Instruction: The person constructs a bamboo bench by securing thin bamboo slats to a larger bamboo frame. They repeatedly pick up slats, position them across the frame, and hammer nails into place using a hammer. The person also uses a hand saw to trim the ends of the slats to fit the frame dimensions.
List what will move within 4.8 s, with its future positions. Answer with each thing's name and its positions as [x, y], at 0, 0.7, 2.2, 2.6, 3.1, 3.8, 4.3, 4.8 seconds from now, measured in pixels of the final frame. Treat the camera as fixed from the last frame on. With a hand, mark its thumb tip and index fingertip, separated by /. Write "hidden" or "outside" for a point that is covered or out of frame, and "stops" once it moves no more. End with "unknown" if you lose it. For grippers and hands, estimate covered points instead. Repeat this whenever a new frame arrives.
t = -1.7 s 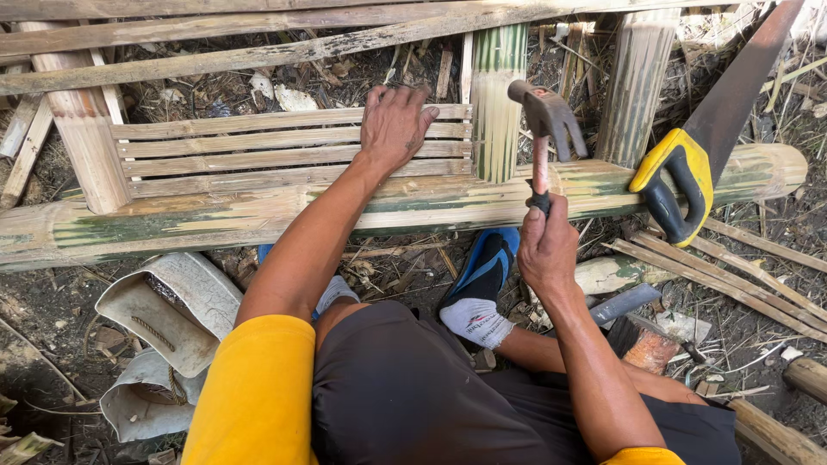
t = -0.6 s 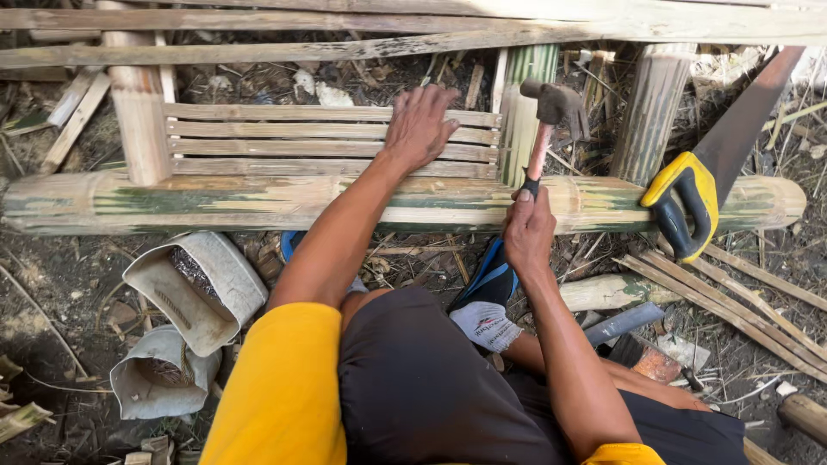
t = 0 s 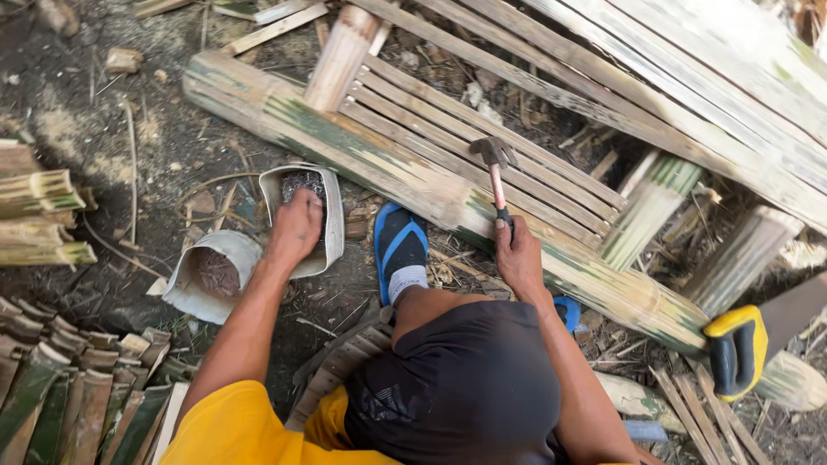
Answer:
claw hammer with black grip: [498, 187] [493, 173] [441, 81] [434, 99] [427, 76] [448, 154] [444, 174] [439, 175]
long weathered bamboo strip with dark speckles: [569, 101] [569, 101] [569, 101] [569, 101] [569, 101] [569, 101] [562, 115] [545, 124]
left hand: [317, 205]/[313, 200] [312, 171]/[312, 168] [416, 63]/[420, 52] [442, 91]/[437, 85] [431, 87]/[436, 81] [450, 103]/[445, 97] [488, 82]/[510, 56] [505, 85]/[532, 73]
right hand: [501, 218]/[506, 222] [493, 205]/[502, 217] [440, 104]/[448, 107] [428, 109]/[433, 103] [431, 108]/[434, 104] [465, 164]/[473, 154] [488, 196]/[497, 183] [601, 144]/[608, 136]

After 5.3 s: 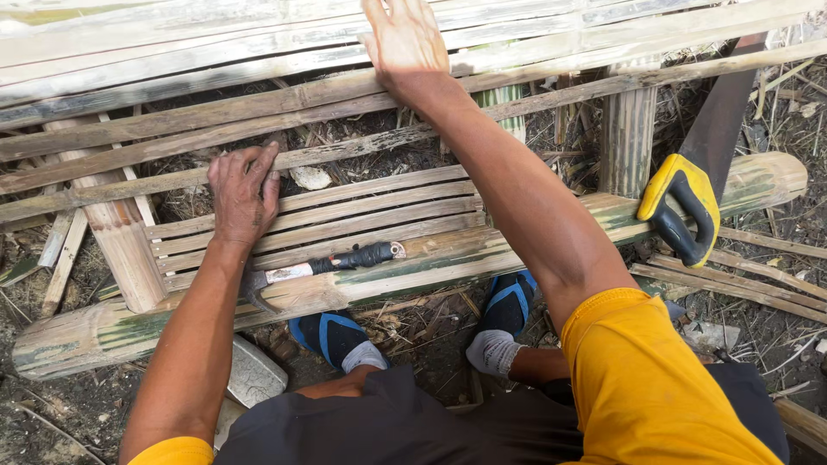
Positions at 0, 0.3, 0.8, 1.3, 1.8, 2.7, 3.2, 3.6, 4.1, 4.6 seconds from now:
hand saw with yellow and black handle: [707, 152] [707, 152] [707, 152] [707, 152] [707, 152] [707, 152] [707, 152] [707, 152] [707, 152] [699, 175]
long weathered bamboo strip with dark speckles: [362, 145] [361, 142] [359, 147] [359, 149] [354, 120] stops
thin tan bamboo slat: hidden hidden [400, 28] [313, 34] [348, 70] [402, 173] [427, 174] [427, 172] [457, 163] [460, 164]
left hand: [275, 176]/[276, 145] [277, 176]/[277, 145] [280, 180]/[268, 148] [269, 181]/[257, 153] [201, 181]/[134, 165] [373, 198]/[371, 171] [371, 194]/[373, 168] [370, 197]/[369, 173] [459, 182]/[458, 147] [470, 177]/[457, 157]
right hand: [361, 39]/outside [364, 24]/outside [362, 31]/[357, 8] [350, 19]/[361, 14] [600, 102]/[606, 98] [580, 133]/[584, 131] [559, 153]/[562, 160] [563, 149]/[569, 155] [570, 147]/[570, 154] [610, 211]/[655, 196]

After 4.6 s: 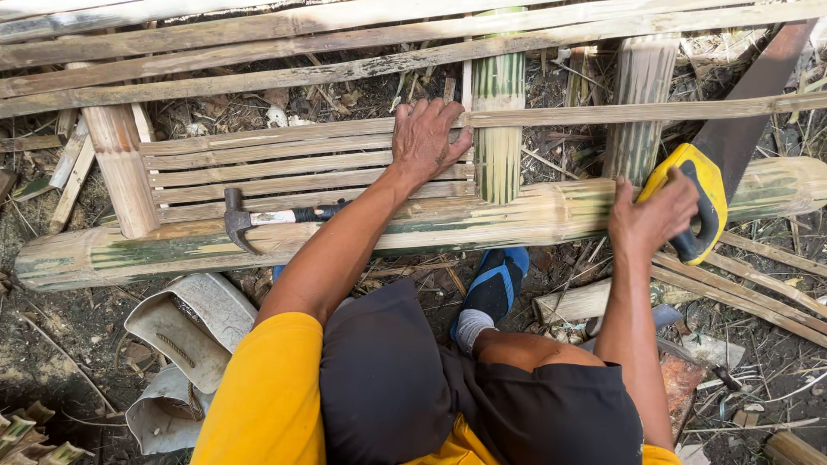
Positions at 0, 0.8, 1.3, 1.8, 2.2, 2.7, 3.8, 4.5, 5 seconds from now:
hand saw with yellow and black handle: [724, 145] [779, 329] [636, 267] [608, 293] [628, 260] [660, 247] [627, 303] [652, 251] [639, 261]
thin tan bamboo slat: [459, 120] [460, 123] [537, 176] [540, 170] [530, 167] [522, 161] [506, 155] [496, 149] [508, 151]
left hand: [467, 134]/[457, 113] [482, 133]/[467, 119] [627, 214]/[595, 208] [631, 209]/[590, 205] [626, 211]/[586, 204] [617, 218]/[588, 196] [611, 220]/[587, 197] [607, 226]/[581, 199] [627, 222]/[600, 199]
right hand: [622, 183]/[674, 170] [693, 342]/[730, 359] [615, 394]/[614, 383] [584, 412]/[574, 406] [598, 371]/[590, 369] [636, 356]/[636, 345] [600, 423]/[598, 416] [601, 345]/[591, 341] [588, 365]/[588, 360]

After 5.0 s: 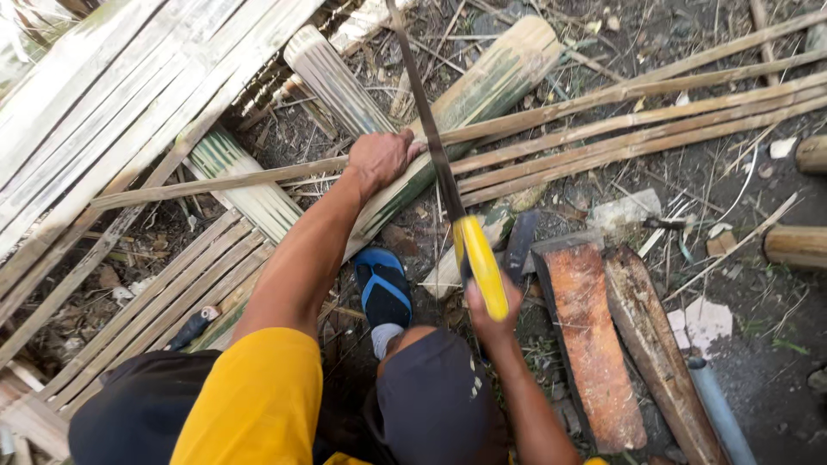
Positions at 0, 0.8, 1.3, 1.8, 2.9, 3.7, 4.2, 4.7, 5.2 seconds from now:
claw hammer with black grip: [181, 340] [181, 340] [181, 340] [181, 340] [181, 340] [181, 340] [181, 340] [180, 352] [260, 169]
hand saw with yellow and black handle: [441, 168] [474, 246] [499, 102] [441, 20] [435, 4] stops
thin tan bamboo slat: [284, 173] [213, 204] [167, 203] [84, 333] [150, 303] [164, 288] [149, 298] [124, 309] [156, 284]
left hand: [425, 143]/[402, 140] [411, 155]/[398, 160] [370, 160]/[373, 130] [202, 222]/[191, 187] [124, 332]/[121, 332] [251, 463]/[249, 453] outside [129, 388]/[120, 390] [240, 175]/[232, 171]
right hand: [475, 280]/[479, 275] [519, 377]/[517, 370] [494, 209]/[513, 199] [359, 155]/[360, 113] [248, 197]/[242, 187] [247, 188]/[246, 178] [232, 199]/[218, 180] [229, 336]/[238, 318] [305, 191]/[315, 182]

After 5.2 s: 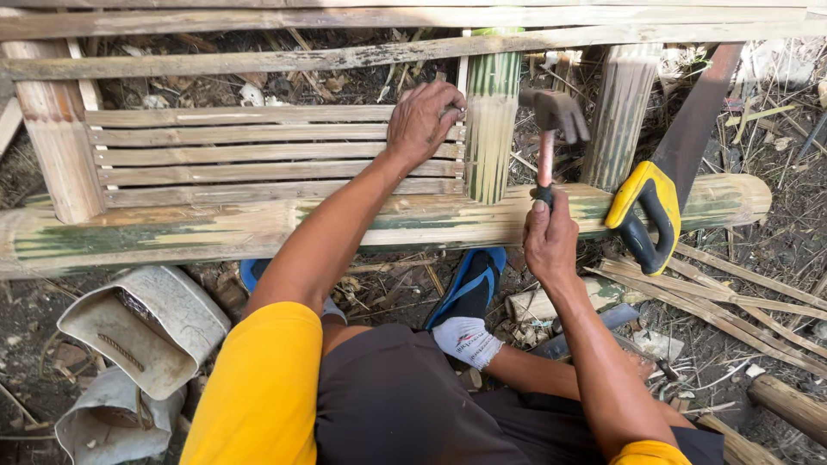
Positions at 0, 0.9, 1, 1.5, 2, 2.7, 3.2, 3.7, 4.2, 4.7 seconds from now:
claw hammer with black grip: [545, 158] [533, 188] [490, 155] [535, 163] [499, 128] [436, 139] [264, 138] [200, 134] [182, 133] [198, 113]
left hand: [460, 115]/[459, 106] [428, 102]/[452, 89] [426, 104]/[447, 92] [428, 104]/[451, 70] [192, 252]/[186, 240] [131, 317]/[128, 316] [64, 144]/[62, 141] [90, 118]/[82, 117] [92, 119]/[82, 119] [179, 108]/[168, 89]
right hand: [538, 197]/[535, 192] [528, 220]/[522, 201] [501, 186]/[507, 190] [523, 207]/[515, 204] [497, 173]/[498, 178] [426, 177]/[442, 177] [250, 174]/[266, 179] [184, 161]/[192, 158] [173, 161]/[177, 154] [193, 148]/[208, 150]

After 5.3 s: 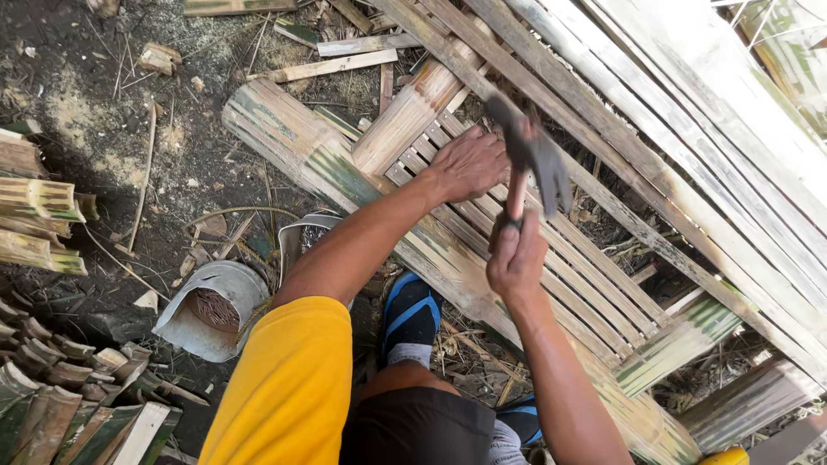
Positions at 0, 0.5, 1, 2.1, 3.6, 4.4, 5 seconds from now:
claw hammer with black grip: [518, 187] [481, 149] [476, 261] [481, 280] stops
hand saw with yellow and black handle: [773, 450] [773, 450] [773, 450] [773, 450] [773, 450] [773, 450] outside
long pale bamboo slat: hidden hidden hidden [704, 246] [638, 316] [684, 356] [676, 346]
left hand: [503, 176]/[503, 162] [494, 185]/[501, 169] [498, 181]/[495, 169] [612, 163]/[606, 162] [588, 280]/[600, 260] [671, 360]/[677, 338] [665, 352]/[664, 329]
right hand: [508, 219]/[504, 210] [488, 195]/[498, 194] [506, 294]/[515, 279] [605, 306]/[603, 292] [709, 382]/[697, 380] [695, 393]/[683, 401] outside

